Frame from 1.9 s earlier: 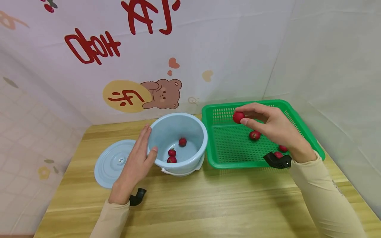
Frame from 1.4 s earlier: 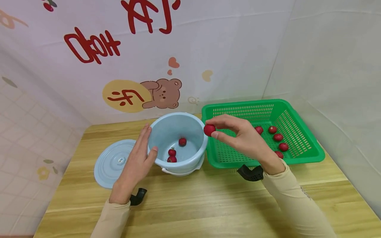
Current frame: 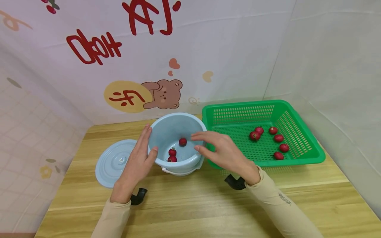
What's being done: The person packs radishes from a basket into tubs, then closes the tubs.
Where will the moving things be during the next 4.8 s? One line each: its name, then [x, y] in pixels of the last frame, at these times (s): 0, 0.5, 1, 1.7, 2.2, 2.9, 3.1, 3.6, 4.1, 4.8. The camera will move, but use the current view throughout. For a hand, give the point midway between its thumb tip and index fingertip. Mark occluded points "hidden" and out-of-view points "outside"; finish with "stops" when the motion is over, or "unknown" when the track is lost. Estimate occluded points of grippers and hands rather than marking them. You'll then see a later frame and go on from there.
right hand: [194, 146] [215, 140] [239, 125] [252, 116] [256, 117] [258, 122] [258, 124] [257, 129] [256, 133] [255, 135]

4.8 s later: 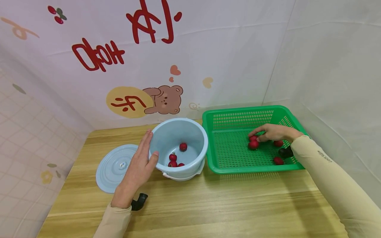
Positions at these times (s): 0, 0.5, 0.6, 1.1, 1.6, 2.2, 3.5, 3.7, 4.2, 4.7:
small red radish: [253, 138] [254, 139] [254, 138] [254, 130] [253, 125] [245, 128] [201, 142] [195, 144] [186, 148] [172, 150]
right hand: [254, 139] [254, 140] [255, 138] [256, 130] [254, 124] [247, 128] [203, 145] [195, 147] [183, 151] [183, 152]

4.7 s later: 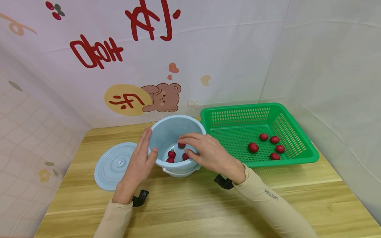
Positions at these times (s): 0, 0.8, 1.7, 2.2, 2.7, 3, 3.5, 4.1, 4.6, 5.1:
large red radish with stem: [253, 147] [253, 147] [253, 147] [253, 147] [253, 147] [253, 147] [253, 147] [253, 147] [253, 144] [255, 135]
right hand: [182, 148] [216, 144] [242, 129] [248, 128] [252, 130] [252, 136] [252, 143] [252, 148] [252, 146] [254, 137]

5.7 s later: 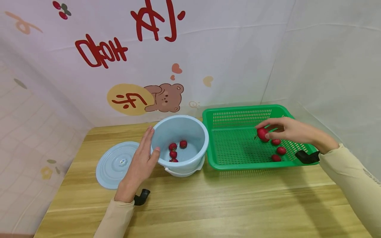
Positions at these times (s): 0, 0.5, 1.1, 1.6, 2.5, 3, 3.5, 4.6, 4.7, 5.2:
large red radish with stem: [263, 134] [265, 134] [257, 133] [244, 134] [215, 134] [200, 140] [190, 143] [192, 146] stops
right hand: [263, 134] [267, 134] [259, 132] [247, 134] [216, 135] [200, 142] [188, 146] [200, 148] [207, 148] [243, 140]

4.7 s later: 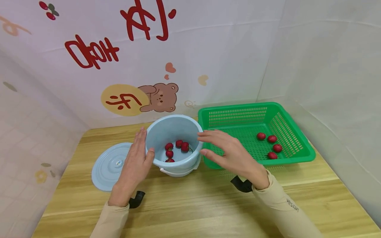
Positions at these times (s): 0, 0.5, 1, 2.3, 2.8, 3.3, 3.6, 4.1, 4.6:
small red radish: [272, 155] [272, 155] [272, 155] [272, 155] [272, 155] [265, 157] [265, 157] [265, 156] [264, 152]
right hand: [201, 147] [237, 138] [260, 137] [264, 148] [263, 151] [260, 152] [262, 156] [264, 159] [264, 153]

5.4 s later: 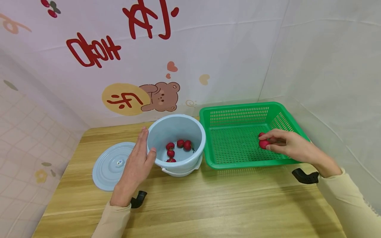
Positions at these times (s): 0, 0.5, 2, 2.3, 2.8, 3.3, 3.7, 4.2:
small red radish: [264, 143] [254, 141] [198, 134] [191, 136] [186, 140] [183, 142] [187, 147] [192, 153]
right hand: [265, 144] [255, 142] [199, 136] [191, 139] [185, 143] [183, 142] [187, 143] [204, 139]

